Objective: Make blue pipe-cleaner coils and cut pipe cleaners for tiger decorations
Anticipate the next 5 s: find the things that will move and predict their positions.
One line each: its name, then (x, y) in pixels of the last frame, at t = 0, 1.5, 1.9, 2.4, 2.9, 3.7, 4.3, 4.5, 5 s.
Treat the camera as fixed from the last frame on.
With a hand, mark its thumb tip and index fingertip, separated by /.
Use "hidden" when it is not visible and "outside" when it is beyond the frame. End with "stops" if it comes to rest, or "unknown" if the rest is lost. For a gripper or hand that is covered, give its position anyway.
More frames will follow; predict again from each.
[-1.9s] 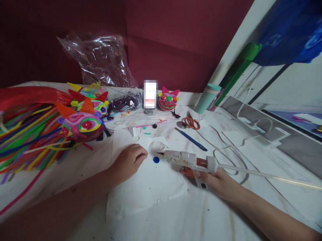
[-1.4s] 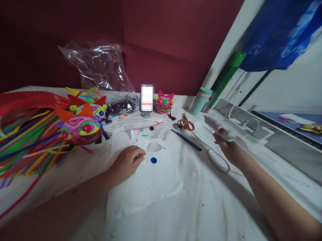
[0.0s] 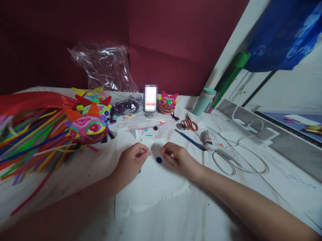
left hand: (149, 153)/(149, 153) (145, 157)/(148, 159) (145, 158)/(148, 160) (145, 158)/(148, 161) (153, 171)/(154, 180) (142, 149)/(143, 153) (137, 144)/(137, 145) (133, 149)/(134, 153) (131, 152)/(132, 156)
right hand: (164, 155)/(162, 157) (163, 161)/(159, 165) (164, 159)/(159, 161) (165, 163)/(159, 163) (177, 152)/(173, 156) (161, 165)/(160, 170) (178, 137)/(176, 137) (183, 134)/(180, 130) (160, 166)/(159, 170)

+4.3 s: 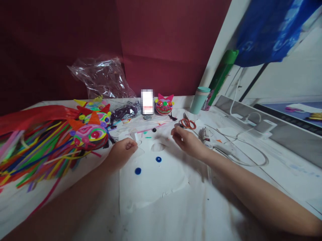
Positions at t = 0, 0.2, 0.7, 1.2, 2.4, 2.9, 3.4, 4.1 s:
left hand: (136, 147)/(136, 148) (133, 152)/(133, 155) (131, 155)/(133, 158) (134, 158)/(133, 162) (141, 157)/(143, 162) (135, 148)/(138, 150) (140, 152)/(142, 154) (133, 155)/(136, 157)
right hand: (174, 137)/(172, 137) (180, 134)/(177, 130) (159, 166)/(159, 170) (180, 132)/(177, 128) (163, 161)/(162, 165) (166, 151)/(167, 154) (176, 137)/(172, 138) (158, 180)/(161, 183)

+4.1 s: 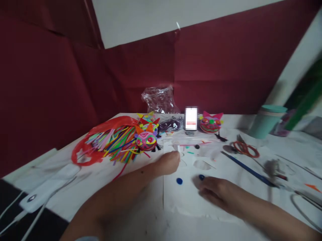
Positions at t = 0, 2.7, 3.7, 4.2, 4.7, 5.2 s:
pink tiger head with orange ears: (146, 140) (225, 107) (230, 119) (229, 124) stops
pink pipe cleaner: (194, 145) (194, 145) (194, 145) (194, 145) (185, 131) (171, 138)
left hand: (177, 161)/(179, 164) (151, 145)/(149, 140) unknown
right hand: (203, 192)/(206, 198) (230, 106)/(231, 104) (220, 130)/(220, 128) (202, 139)/(202, 139) (191, 133)/(190, 135) (159, 137)/(158, 139)

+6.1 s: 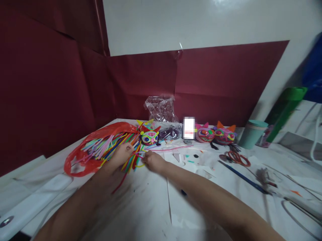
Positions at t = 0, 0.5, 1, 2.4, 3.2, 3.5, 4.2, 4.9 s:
yellow pipe cleaner: (139, 165) (135, 159) (151, 166) (164, 173) (162, 176) (160, 180) (155, 186) (168, 182)
left hand: (133, 150)/(133, 153) (137, 148)/(135, 153) (151, 161)/(151, 168) (160, 176)/(159, 185) (162, 176)/(164, 181) (164, 176)/(165, 183) (162, 176)/(162, 183) (165, 183)/(164, 190)
right hand: (146, 162)/(146, 165) (144, 166)/(144, 168) (151, 163)/(154, 167) (166, 164)/(168, 171) (164, 164)/(168, 172) (163, 166)/(166, 173) (161, 173)/(159, 166) (165, 161)/(163, 158)

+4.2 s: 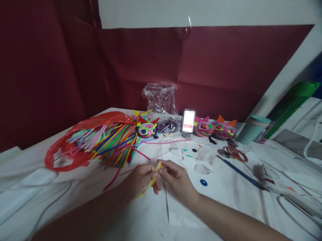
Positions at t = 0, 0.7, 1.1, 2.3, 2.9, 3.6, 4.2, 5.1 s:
yellow pipe cleaner: (151, 182) (164, 178) (158, 171) (152, 162) (155, 168) stops
magenta pipe cleaner: (142, 155) (142, 155) (138, 152) (142, 188) (139, 196) (142, 194) stops
left hand: (160, 173)/(159, 180) (163, 181)/(162, 188) (159, 175)/(157, 183) (154, 165)/(152, 172) (156, 172)/(153, 180) (156, 168)/(155, 175) (156, 170)/(155, 179) (157, 169)/(156, 179)
right hand: (159, 170)/(156, 162) (164, 156)/(161, 153) (143, 156)/(143, 157) (154, 162)/(155, 165) (156, 166)/(155, 168) (157, 169)/(151, 162) (156, 166)/(155, 167) (157, 165)/(158, 170)

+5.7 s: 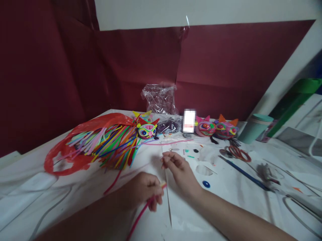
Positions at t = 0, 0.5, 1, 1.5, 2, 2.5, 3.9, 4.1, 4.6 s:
yellow pipe cleaner: (162, 184) (133, 182) (126, 177) (125, 175) (133, 165) (141, 154) (185, 178) (186, 178) (189, 179)
magenta pipe cleaner: (140, 216) hidden hidden hidden hidden (136, 173) (177, 219) (178, 219) (181, 221)
pale lilac pipe cleaner: (142, 167) (148, 163) (139, 163) (133, 139) (134, 141) stops
left hand: (161, 188)/(160, 197) (163, 203)/(161, 208) (152, 187)/(153, 191) (152, 188)/(152, 191) unknown
right hand: (165, 158)/(163, 157) (179, 140)/(176, 140) (151, 158)/(151, 161) (140, 142)/(138, 145) (125, 137)/(125, 139) (148, 142)/(152, 145) (191, 181)/(187, 180) (190, 182)/(187, 181) (194, 181)/(195, 186)

